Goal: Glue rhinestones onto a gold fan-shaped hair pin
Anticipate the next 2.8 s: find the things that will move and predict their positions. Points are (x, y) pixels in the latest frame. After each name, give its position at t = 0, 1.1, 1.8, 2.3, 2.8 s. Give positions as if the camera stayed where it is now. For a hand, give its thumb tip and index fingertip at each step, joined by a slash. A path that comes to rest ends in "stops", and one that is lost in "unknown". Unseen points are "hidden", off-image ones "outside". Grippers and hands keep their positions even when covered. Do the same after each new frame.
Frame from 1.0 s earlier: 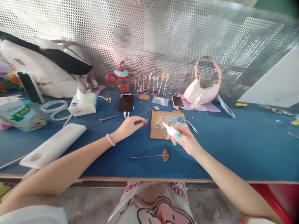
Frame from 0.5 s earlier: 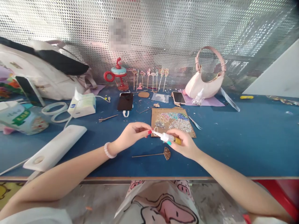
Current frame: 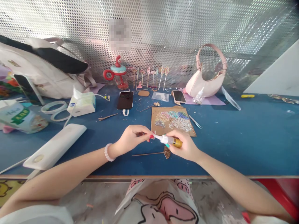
white glue bottle with yellow label: (168, 140) (166, 143) (208, 108) stops
left hand: (153, 136)/(153, 137) (155, 141)/(152, 143) (157, 157)/(154, 155) (155, 150)/(158, 151) (156, 151)/(155, 152)
right hand: (169, 145)/(166, 140) (165, 148)/(162, 140) (205, 110)/(207, 105) (205, 111)/(208, 108) (206, 111)/(208, 114)

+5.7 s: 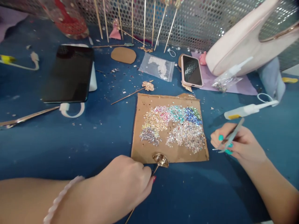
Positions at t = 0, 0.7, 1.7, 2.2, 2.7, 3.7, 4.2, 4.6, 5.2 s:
gold fan-shaped hair pin: (158, 165) (156, 164) (157, 159) (155, 161) (158, 162) stops
slim silver tweezers: (232, 136) (225, 134) (205, 197) (191, 187) (186, 165) (180, 164) (189, 174) (208, 146) (189, 116)
left hand: (151, 174)/(140, 187) (135, 176)/(140, 182) (165, 197)/(177, 192) (126, 195)/(128, 209) (136, 193)/(134, 202) (152, 215)/(144, 202) (154, 207)/(147, 198) (155, 202)/(145, 199) (152, 199)/(143, 200)
right hand: (221, 143)/(219, 139) (217, 141)/(216, 137) (203, 200)/(199, 209) (186, 185)/(185, 191) (185, 170)/(183, 170) (182, 169)/(177, 166) (180, 167)/(176, 166) (195, 144)/(188, 128) (175, 119)/(175, 119)

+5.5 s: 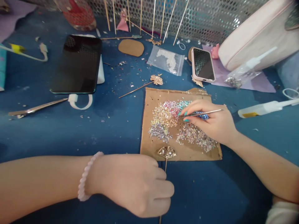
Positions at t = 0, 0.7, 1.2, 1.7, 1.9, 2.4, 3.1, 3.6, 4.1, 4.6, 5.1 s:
slim silver tweezers: (201, 114) (204, 113) (203, 113) (201, 115) (201, 112) (211, 112) (201, 159) (192, 195) (192, 174) (193, 172) (189, 193)
left hand: (162, 198)/(153, 198) (162, 196)/(152, 198) (162, 195)/(153, 197) (162, 195)/(153, 197) (163, 195)/(152, 196) (163, 200)/(153, 201) (177, 200)/(190, 184) (178, 180)/(179, 164) (168, 147)/(172, 140) (170, 164)/(177, 139) (170, 170)/(153, 160)
right hand: (185, 117)/(184, 117) (188, 115)/(187, 117) (188, 115)/(187, 117) (185, 116)/(185, 120) (186, 113)/(185, 116) (198, 118)/(193, 117) (176, 179)/(170, 174) (167, 162)/(158, 162) (168, 151)/(166, 147) (167, 153)/(163, 148) (167, 201)/(155, 190)

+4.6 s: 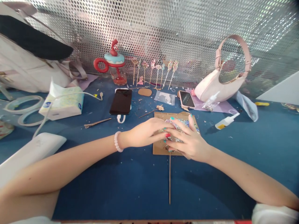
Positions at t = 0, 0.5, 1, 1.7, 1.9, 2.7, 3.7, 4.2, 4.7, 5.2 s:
slim silver tweezers: (186, 156) (183, 159) (196, 152) (189, 161) (195, 161) (190, 172) (185, 120) stops
left hand: (170, 132)/(174, 131) (170, 132)/(163, 140) (166, 124)/(169, 134) (168, 131)/(166, 142) (168, 132)/(167, 144) (167, 139)/(174, 143) (161, 128)/(161, 131) stops
right hand: (170, 146)/(168, 143) (172, 166)/(165, 162) (184, 152)/(182, 163) (181, 172)/(175, 174) (195, 171)/(183, 178) (179, 178)/(173, 176) (179, 123)/(176, 121) (176, 123)/(178, 122) stops

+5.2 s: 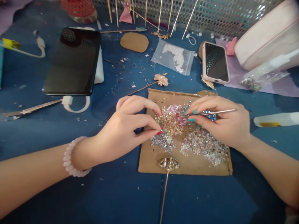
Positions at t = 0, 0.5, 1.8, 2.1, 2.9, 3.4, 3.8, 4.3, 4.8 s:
slim silver tweezers: (210, 113) (208, 113) (206, 111) (205, 112) (204, 111) (204, 113) (204, 112) (205, 114) (217, 144)
left hand: (159, 126)/(158, 132) (148, 110)/(160, 113) (128, 146)/(137, 161) (135, 152)/(141, 160) (136, 160)/(129, 171) (138, 158)/(124, 174) (137, 159)/(126, 176) (138, 161)/(134, 173) (134, 163)/(131, 173)
right hand: (189, 116)/(193, 116) (189, 116)/(192, 117) (190, 114)/(193, 113) (189, 114)/(193, 115) (187, 114)/(191, 115) (188, 115)/(192, 115) (188, 115)/(193, 115) (189, 117)/(192, 118) (196, 142)/(201, 148)

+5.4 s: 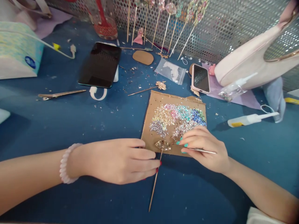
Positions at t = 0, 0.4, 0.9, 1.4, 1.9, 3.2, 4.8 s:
left hand: (144, 172)/(156, 173) (136, 170)/(154, 174) (141, 173)/(156, 173) (141, 174)/(155, 173) (141, 175)/(153, 173) (144, 173)/(154, 171) unknown
right hand: (182, 148)/(186, 151) (182, 148)/(186, 150) (183, 151)/(187, 151) (183, 152)/(186, 151) (182, 153)/(186, 154) (181, 152)/(183, 153) (176, 151)/(179, 152)

